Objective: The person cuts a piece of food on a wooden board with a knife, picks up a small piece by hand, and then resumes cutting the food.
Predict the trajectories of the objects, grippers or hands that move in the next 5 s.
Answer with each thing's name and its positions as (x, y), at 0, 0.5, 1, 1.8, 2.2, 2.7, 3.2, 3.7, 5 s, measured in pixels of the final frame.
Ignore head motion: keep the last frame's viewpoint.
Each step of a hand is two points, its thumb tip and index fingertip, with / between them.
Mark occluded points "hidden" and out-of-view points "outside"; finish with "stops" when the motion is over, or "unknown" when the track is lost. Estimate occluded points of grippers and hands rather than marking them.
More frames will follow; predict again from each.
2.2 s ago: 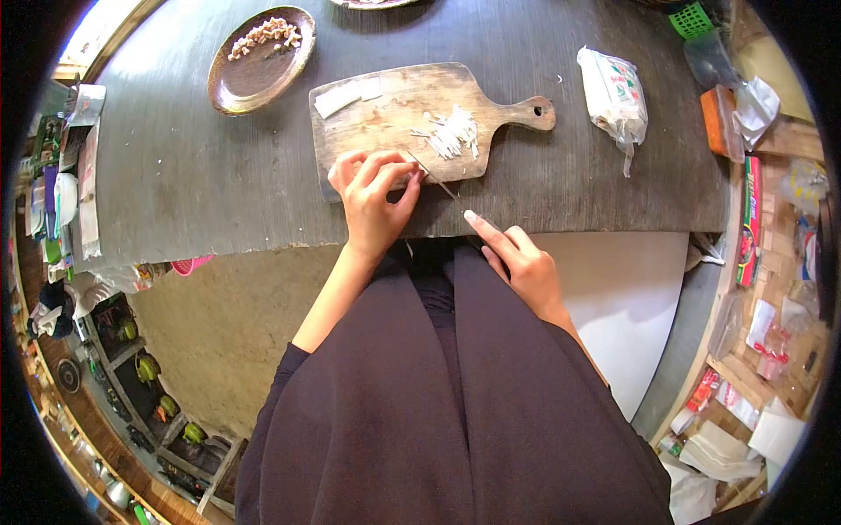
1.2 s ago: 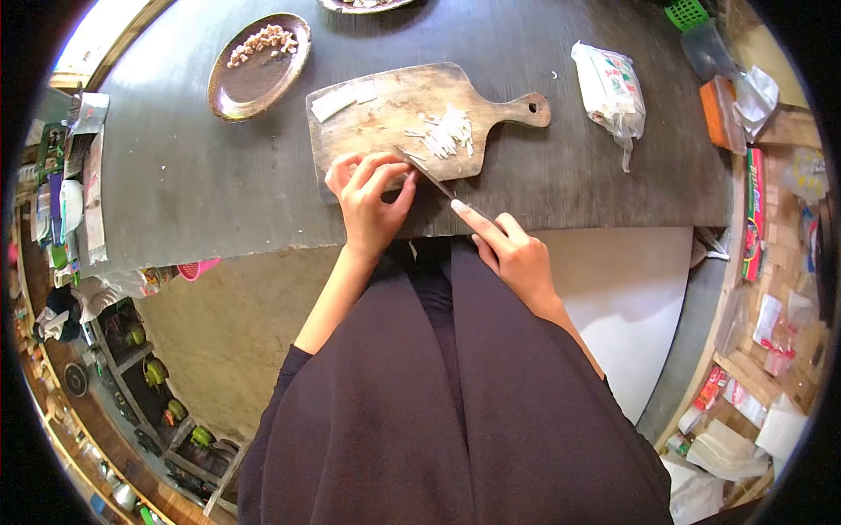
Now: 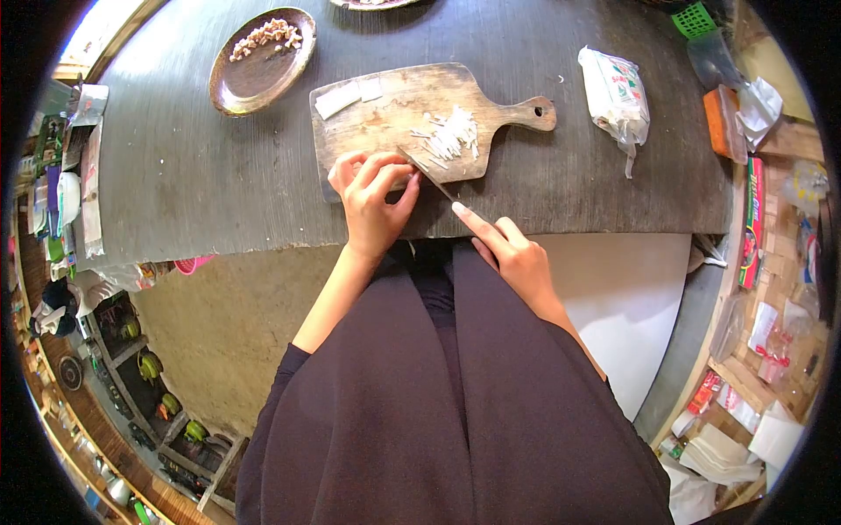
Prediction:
kitchen knife: (451, 198) (462, 199) (459, 207) (460, 198) (458, 207) (451, 200) (469, 198) (458, 207) (459, 206)
right hand: (477, 243)/(460, 208) (486, 245)/(470, 212) (481, 250)/(467, 216) (482, 242)/(465, 208) (485, 250)/(467, 217) (476, 244)/(460, 211) (494, 243)/(478, 209) (483, 250)/(467, 217) (488, 249)/(469, 216)

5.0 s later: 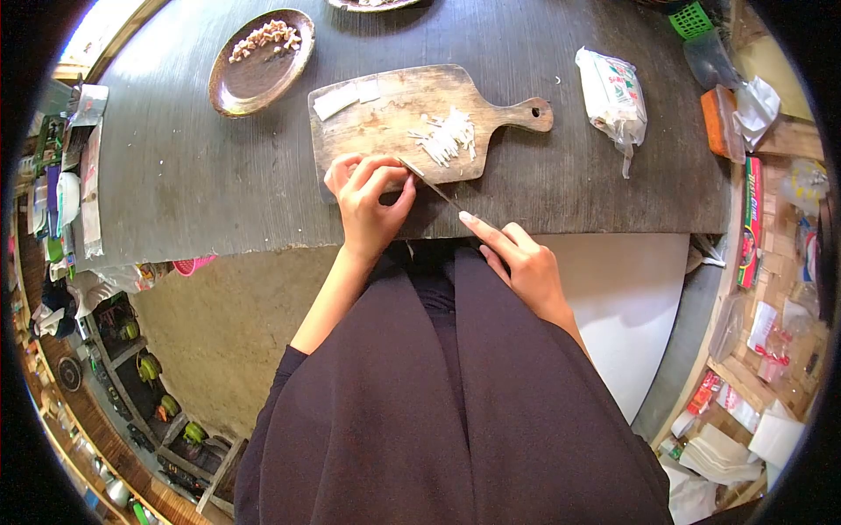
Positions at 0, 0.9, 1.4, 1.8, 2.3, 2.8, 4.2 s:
kitchen knife: (456, 206) (472, 199) (458, 207) (451, 201) (472, 201) (458, 208) (453, 206)
right hand: (485, 249)/(466, 216) (496, 241)/(478, 206) (491, 250)/(471, 218) (478, 243)/(461, 211) (499, 243)/(481, 209) (489, 251)/(471, 217) (479, 247)/(462, 214)

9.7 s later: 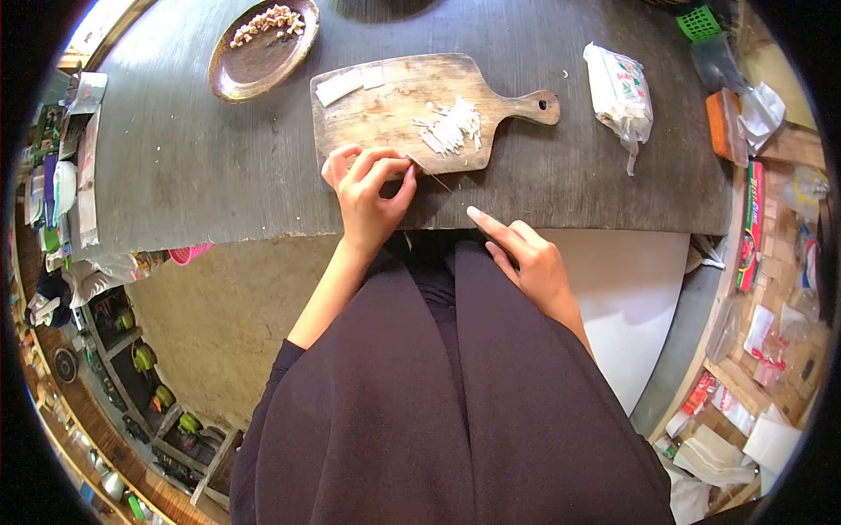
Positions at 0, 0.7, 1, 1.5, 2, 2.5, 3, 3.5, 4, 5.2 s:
kitchen knife: (461, 201) (475, 194) (461, 201) (448, 194) (473, 186) (460, 201) (450, 193) (472, 193) (457, 202) (455, 202)
right hand: (490, 246)/(472, 210) (494, 238)/(481, 202) (488, 247)/(474, 212) (479, 238)/(461, 203) (495, 232)/(480, 194) (486, 248)/(471, 212) (479, 240)/(462, 204) (498, 239)/(482, 203) (481, 248)/(468, 211) (482, 247)/(466, 214)

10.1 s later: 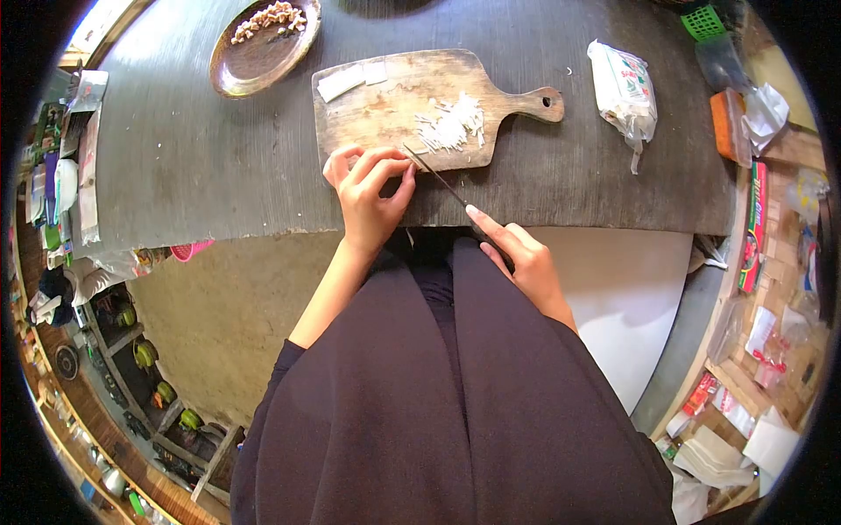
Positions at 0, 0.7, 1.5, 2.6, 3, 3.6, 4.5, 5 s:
kitchen knife: (461, 199) (478, 190) (456, 204) (470, 195) (480, 189) (457, 200) (468, 191) (462, 200)
right hand: (482, 246)/(472, 207) (489, 240)/(484, 199) (477, 251)/(467, 211) (493, 242)/(481, 201) (497, 236)/(488, 196) (479, 247)/(467, 206) (488, 235)/(475, 197) (485, 244)/(472, 206)

